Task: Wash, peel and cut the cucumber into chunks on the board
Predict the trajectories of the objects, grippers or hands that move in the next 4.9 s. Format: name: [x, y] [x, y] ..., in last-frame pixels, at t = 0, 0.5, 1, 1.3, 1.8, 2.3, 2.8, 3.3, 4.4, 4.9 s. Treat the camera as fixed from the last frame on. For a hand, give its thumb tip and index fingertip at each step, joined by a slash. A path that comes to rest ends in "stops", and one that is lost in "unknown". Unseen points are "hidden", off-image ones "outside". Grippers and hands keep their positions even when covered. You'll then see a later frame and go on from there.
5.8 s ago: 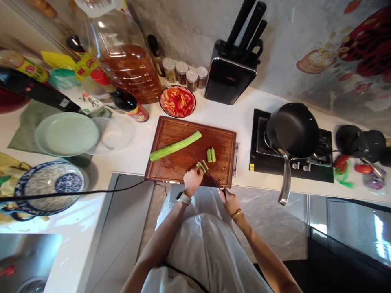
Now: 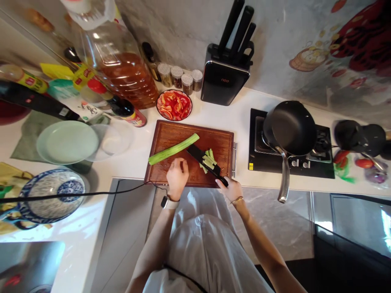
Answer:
black cleaver knife: [205, 160] [212, 173] [216, 183] [211, 173] [218, 162] [233, 161] [224, 162] [222, 162] [219, 181] [211, 164]
long peeled cucumber: [175, 150] [175, 150] [173, 150] [174, 150] [174, 149] [174, 159] [178, 160] [180, 161] [180, 168] [180, 166]
left hand: [186, 162]/[187, 162] [208, 168]/[203, 165] [199, 142]/[200, 144] [183, 140]/[181, 134] [188, 147]/[185, 139] [186, 164]/[191, 157] [179, 161]/[178, 151] [187, 166]/[193, 158] [191, 173]/[196, 168] [190, 167]/[190, 160]
right hand: [216, 180]/[221, 182] [216, 182]/[222, 181] [221, 191]/[221, 195] [225, 184]/[228, 193] [228, 172]/[227, 181] [239, 176]/[232, 184] [231, 179]/[225, 187] [229, 179]/[225, 186] [231, 184]/[233, 190] [221, 183]/[220, 191]

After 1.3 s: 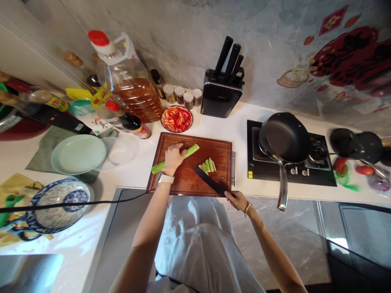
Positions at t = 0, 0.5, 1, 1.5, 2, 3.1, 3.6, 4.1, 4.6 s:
black cleaver knife: [211, 181] [217, 170] [232, 169] [223, 170] [221, 170] [219, 189] [211, 173] [205, 171] [212, 180]
long peeled cucumber: [176, 160] [176, 159] [176, 169] [179, 169] [181, 170] [182, 177] [181, 175] [181, 176] [182, 171]
left hand: [185, 150]/[183, 145] [188, 157]/[186, 149] [186, 173]/[191, 166] [181, 170]/[180, 160] [188, 174]/[193, 166] [191, 182]/[196, 176] [190, 176]/[191, 169] [190, 174]/[190, 165] [191, 183]/[196, 176]
right hand: [225, 192]/[228, 202] [227, 180]/[226, 189] [238, 183]/[231, 192] [230, 187]/[225, 195] [228, 186]/[224, 195] [230, 192]/[232, 198] [221, 191]/[220, 199] [211, 189]/[209, 195] [222, 192]/[223, 198]

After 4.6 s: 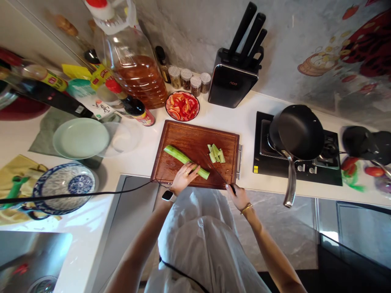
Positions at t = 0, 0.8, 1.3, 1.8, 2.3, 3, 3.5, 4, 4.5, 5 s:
right hand: [227, 185]/[228, 191] [236, 185]/[239, 190] [231, 180]/[232, 185] [234, 186]/[236, 190] [228, 180]/[230, 186] [231, 187]/[233, 190] [224, 178]/[226, 185] [228, 184]/[230, 192] [222, 177]/[224, 184] [226, 183]/[228, 192]

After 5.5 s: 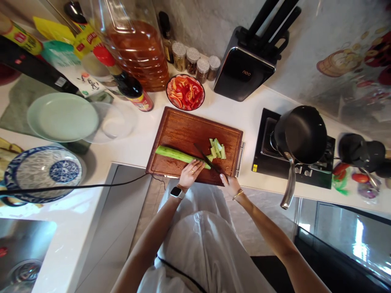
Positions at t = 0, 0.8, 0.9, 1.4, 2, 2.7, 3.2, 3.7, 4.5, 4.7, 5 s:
black cleaver knife: [210, 162] [215, 171] [211, 167] [209, 161] [209, 163] [206, 156] [209, 161] [204, 157] [208, 162] [204, 159] [207, 154]
right hand: [221, 174]/[219, 178] [223, 180]/[223, 188] [220, 177]/[219, 181] [224, 174]/[224, 184] [220, 175]/[220, 183] [221, 171]/[222, 181] [223, 175]/[225, 185] [216, 169]/[216, 175] [219, 175]/[220, 183] [214, 171]/[214, 176] [220, 169]/[221, 180]

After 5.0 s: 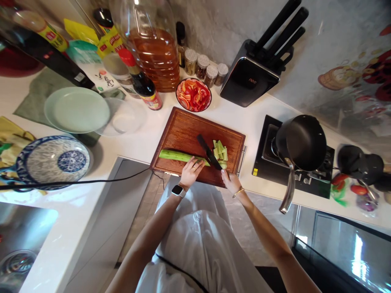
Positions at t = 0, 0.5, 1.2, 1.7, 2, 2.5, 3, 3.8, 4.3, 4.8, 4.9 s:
right hand: [222, 170]/[222, 180] [219, 174]/[220, 183] [217, 169]/[217, 179] [219, 175]/[220, 184] [215, 172]/[215, 179] [219, 172]/[220, 183] [219, 176]/[218, 184] [218, 173]/[218, 184] [214, 170]/[213, 180] [216, 172]/[216, 182] [216, 175]/[216, 184]

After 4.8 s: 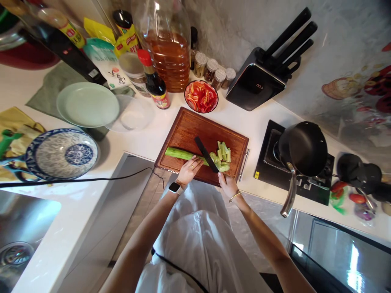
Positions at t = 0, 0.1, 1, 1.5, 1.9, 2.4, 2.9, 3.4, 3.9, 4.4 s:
right hand: [220, 173]/[219, 183] [220, 175]/[219, 184] [219, 173]/[217, 183] [213, 169]/[212, 178] [217, 172]/[215, 182] [213, 175]/[213, 181] [217, 172]/[214, 184] [213, 174]/[213, 182] [216, 171]/[213, 181] [212, 171]/[211, 181]

